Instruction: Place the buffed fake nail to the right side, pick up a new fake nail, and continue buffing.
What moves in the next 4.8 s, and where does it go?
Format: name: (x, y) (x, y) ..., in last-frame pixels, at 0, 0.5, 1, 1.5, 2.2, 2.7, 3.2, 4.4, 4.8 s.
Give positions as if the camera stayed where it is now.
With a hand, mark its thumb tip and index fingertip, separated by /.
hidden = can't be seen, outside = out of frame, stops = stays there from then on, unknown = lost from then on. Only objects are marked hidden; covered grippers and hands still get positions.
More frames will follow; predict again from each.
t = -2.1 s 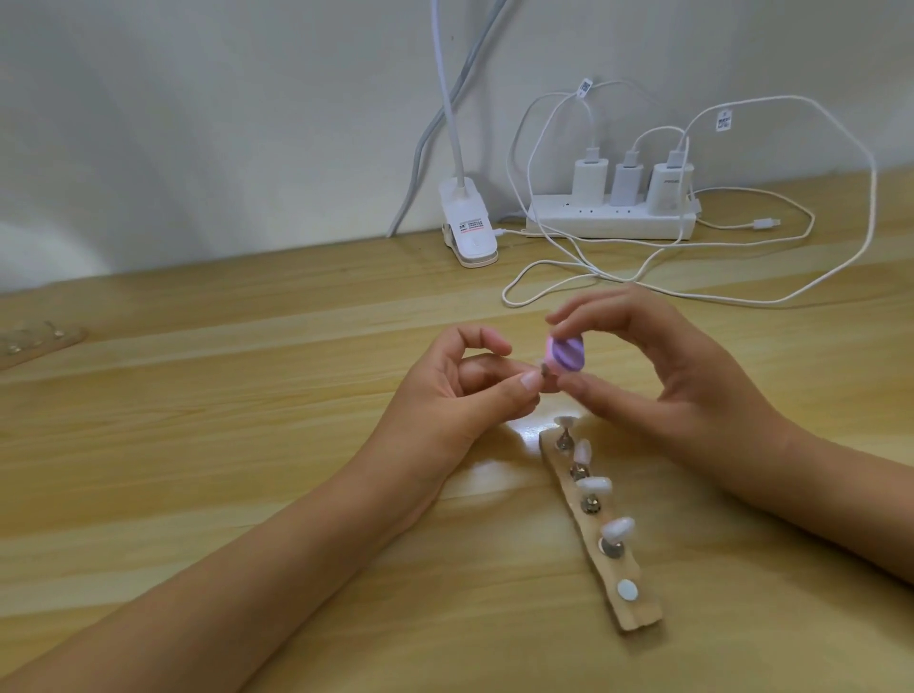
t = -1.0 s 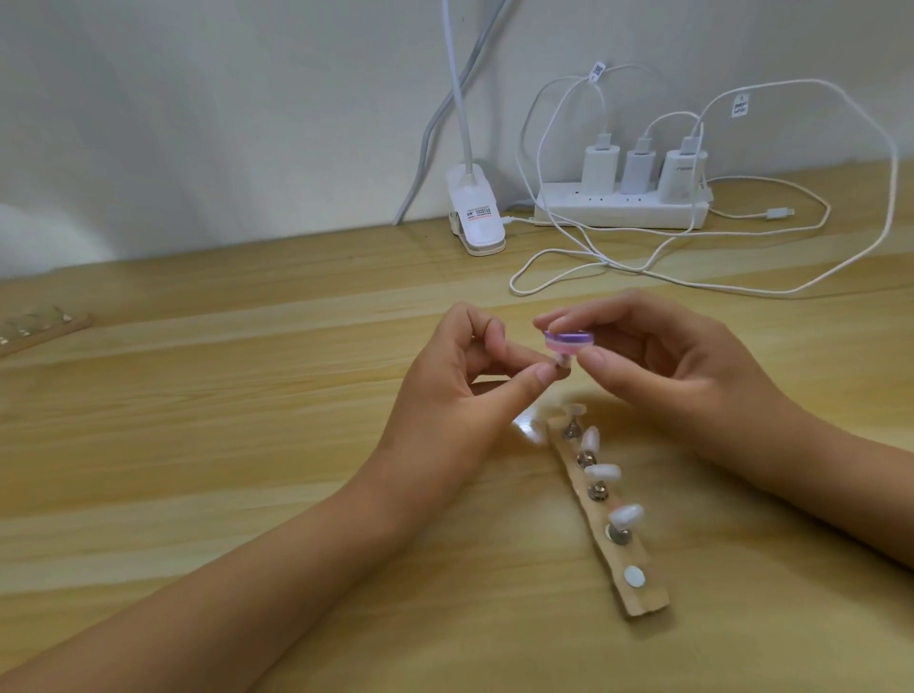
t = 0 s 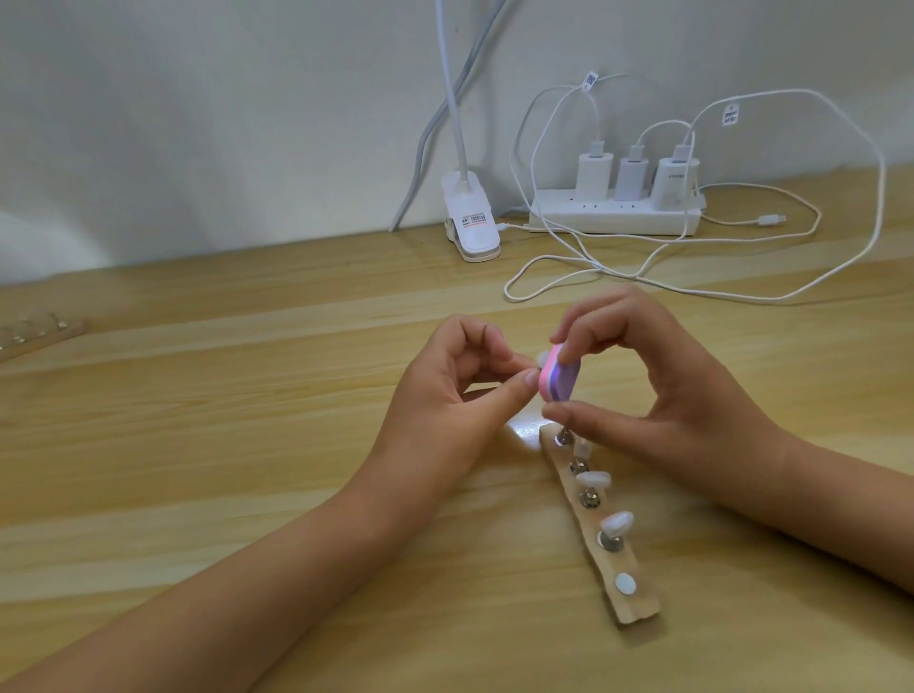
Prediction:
purple and pink nail buffer: (558, 373) (566, 363) (575, 346) (560, 352) (571, 345) (566, 361) (562, 374) (569, 346) (561, 369)
frosted fake nail on metal peg: (541, 360) (547, 362) (556, 373) (559, 374) (561, 373) hidden hidden (544, 355) (544, 353)
left hand: (537, 377)/(505, 360) (541, 374)/(506, 366) (556, 381)/(516, 372) (552, 381)/(500, 369) (554, 381)/(501, 372) (546, 376)/(498, 366) (547, 372)/(501, 364) stops
right hand: (550, 395)/(569, 347) (548, 393)/(578, 345) (557, 373)/(564, 340) (557, 374)/(543, 352) (571, 371)/(554, 349) (561, 381)/(559, 345) (557, 388)/(566, 350) (552, 380)/(582, 338) (550, 387)/(560, 351)

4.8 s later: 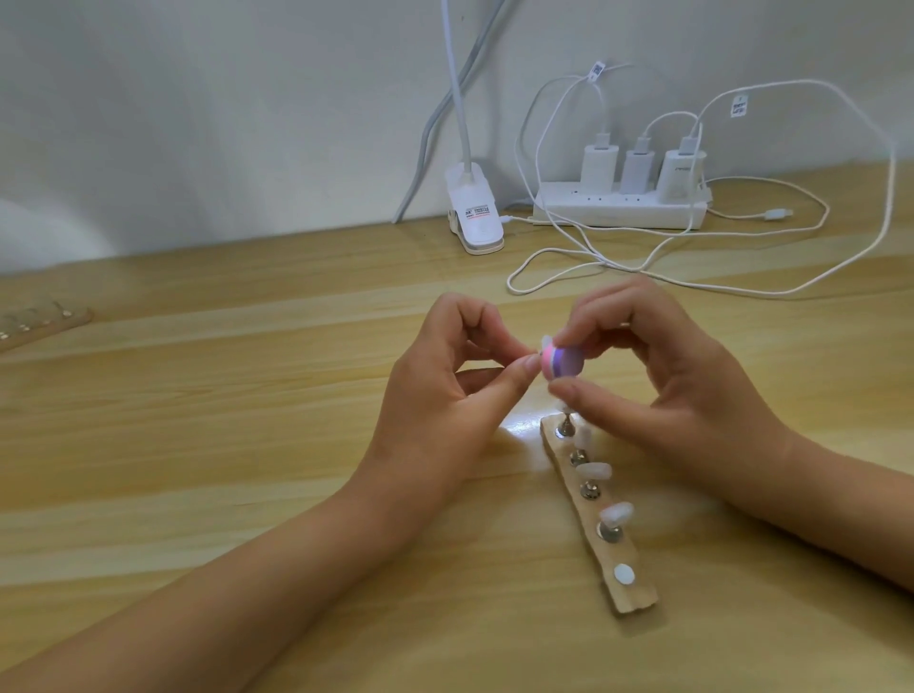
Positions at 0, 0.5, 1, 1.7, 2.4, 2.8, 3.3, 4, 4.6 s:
purple and pink nail buffer: (563, 360) (585, 340) (590, 338) (580, 325) (562, 343) (589, 327) (573, 351) (559, 351) (584, 362)
frosted fake nail on metal peg: (546, 344) (563, 364) (568, 367) (543, 341) (541, 339) (545, 342) (550, 346) (539, 340) (559, 364)
left hand: (549, 360)/(517, 338) (555, 372)/(532, 349) (558, 372)/(536, 350) (538, 360)/(516, 320) (543, 354)/(514, 335) (544, 358)/(526, 325) (548, 363)/(532, 329) (539, 353)/(518, 330) (555, 374)/(537, 356)
right hand: (552, 378)/(561, 342) (558, 360)/(557, 333) (553, 355)/(556, 336) (577, 345)/(571, 309) (557, 371)/(576, 331) (595, 311)/(580, 288) (576, 339)/(574, 310) (588, 340)/(575, 311) (581, 333)/(574, 333)

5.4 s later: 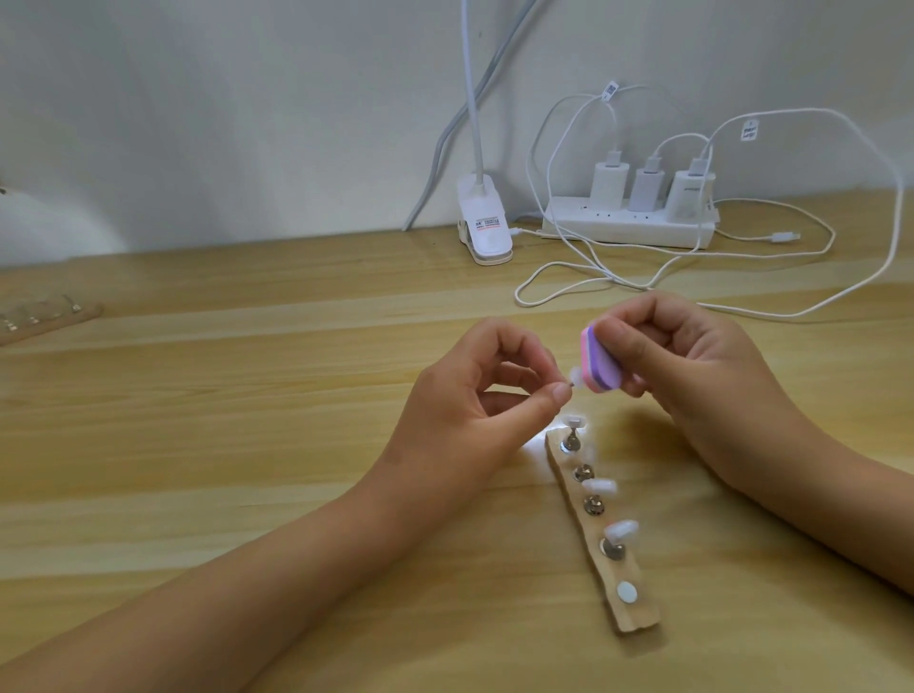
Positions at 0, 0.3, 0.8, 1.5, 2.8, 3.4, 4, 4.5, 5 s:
purple and pink nail buffer: (598, 359) (584, 349) (602, 350) (595, 402) (593, 402) (593, 402) hidden hidden hidden
frosted fake nail on metal peg: (574, 377) (577, 378) (550, 357) (552, 361) (623, 585) hidden hidden hidden hidden
cardboard strip with frosted nails: (601, 529) (601, 529) (601, 529) (601, 529) (601, 529) hidden hidden outside outside
left hand: (571, 396)/(558, 376) (572, 395)/(549, 377) (549, 372)/(549, 332) (553, 384)/(544, 327) (541, 355)/(546, 332) unknown
right hand: (603, 337)/(594, 339) (612, 324)/(608, 323) (613, 319)/(608, 331) (578, 376)/(576, 364) (583, 682)/(657, 608) unknown

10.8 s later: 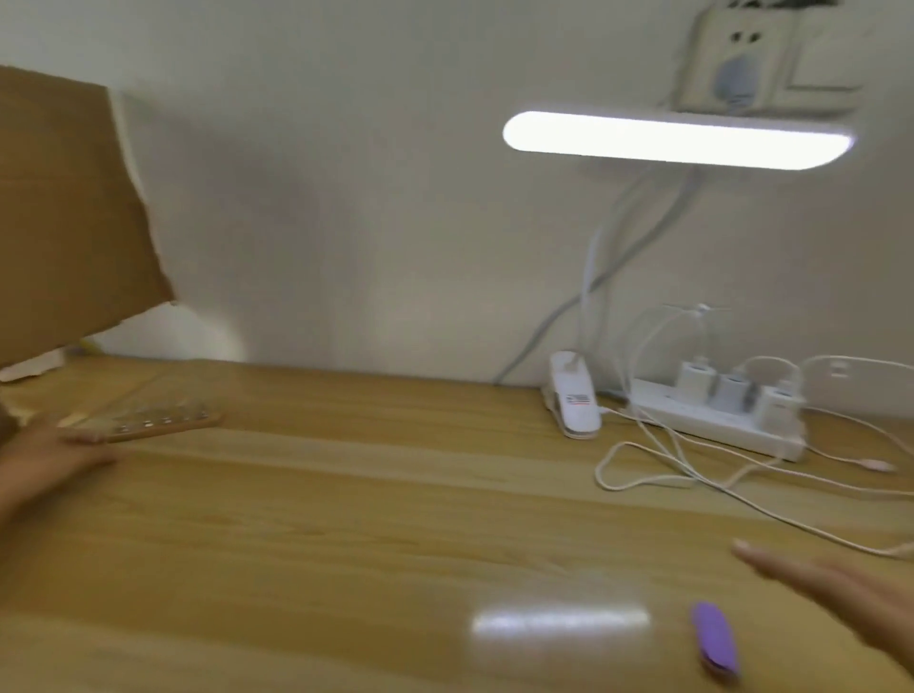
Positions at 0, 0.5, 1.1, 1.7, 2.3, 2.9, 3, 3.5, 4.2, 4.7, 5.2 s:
purple and pink nail buffer: (714, 639) (693, 639) (755, 524) (737, 521) (755, 514) (749, 510) (729, 515) (665, 596) (685, 586) (688, 600) (691, 566)
cardboard strip with clear nails: (147, 423) (254, 470) (607, 626) outside outside stops
clear fake nail on metal peg: hidden hidden (507, 605) (761, 677) (765, 687) (756, 636) (728, 586) hidden hidden hidden hidden

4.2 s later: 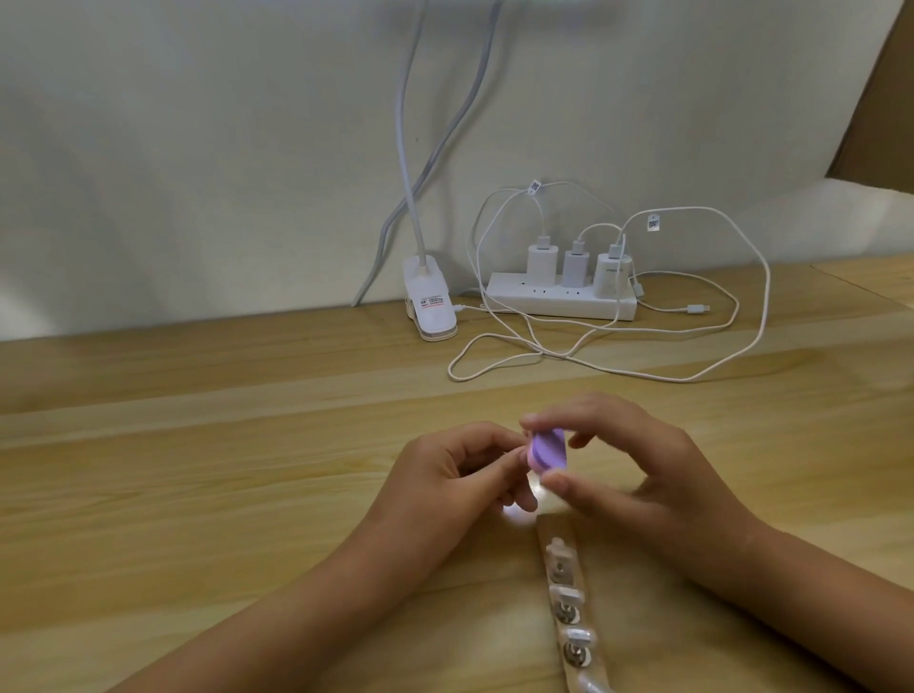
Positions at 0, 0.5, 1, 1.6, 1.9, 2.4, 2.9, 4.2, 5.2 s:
purple and pink nail buffer: (547, 450) (549, 463) (550, 436) (547, 475) (552, 435) (549, 433) (560, 440) (560, 437) (553, 432)
left hand: (535, 452)/(550, 461) (534, 458)/(550, 464) (535, 457)/(547, 457) (539, 464)/(544, 470) (542, 461)/(549, 461) (535, 461)/(548, 462) (535, 459)/(547, 456) (539, 471)/(517, 468) (536, 456)/(529, 457)
right hand: (542, 467)/(523, 415) (541, 479)/(528, 424) (557, 459)/(535, 404) (547, 476)/(522, 421) (550, 454)/(532, 407) (550, 454)/(530, 409) (556, 452)/(529, 409) (569, 440)/(520, 414) (548, 459)/(542, 393)

